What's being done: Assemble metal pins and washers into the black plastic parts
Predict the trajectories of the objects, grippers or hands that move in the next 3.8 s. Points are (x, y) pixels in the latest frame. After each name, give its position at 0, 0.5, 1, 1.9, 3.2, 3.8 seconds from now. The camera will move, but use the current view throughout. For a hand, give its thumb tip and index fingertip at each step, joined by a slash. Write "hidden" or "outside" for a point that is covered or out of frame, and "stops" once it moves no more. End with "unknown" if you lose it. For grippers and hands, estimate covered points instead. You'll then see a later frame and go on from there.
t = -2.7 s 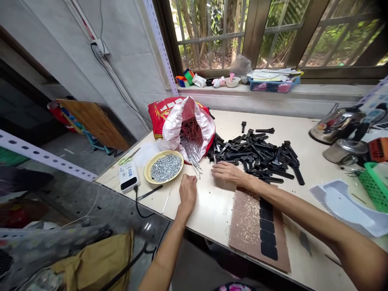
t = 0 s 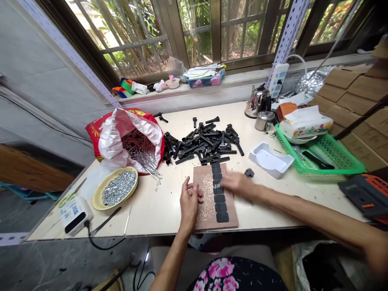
bunch of black plastic parts: hidden hidden hidden hidden (177, 175) (159, 188)
left hand: (197, 183)/(189, 176) (198, 183)/(190, 176) (197, 183)/(190, 176) (179, 163)/(183, 168) (179, 165)/(179, 165) (167, 183)/(168, 181)
right hand: (222, 176)/(222, 179) (224, 183)/(224, 189) unknown

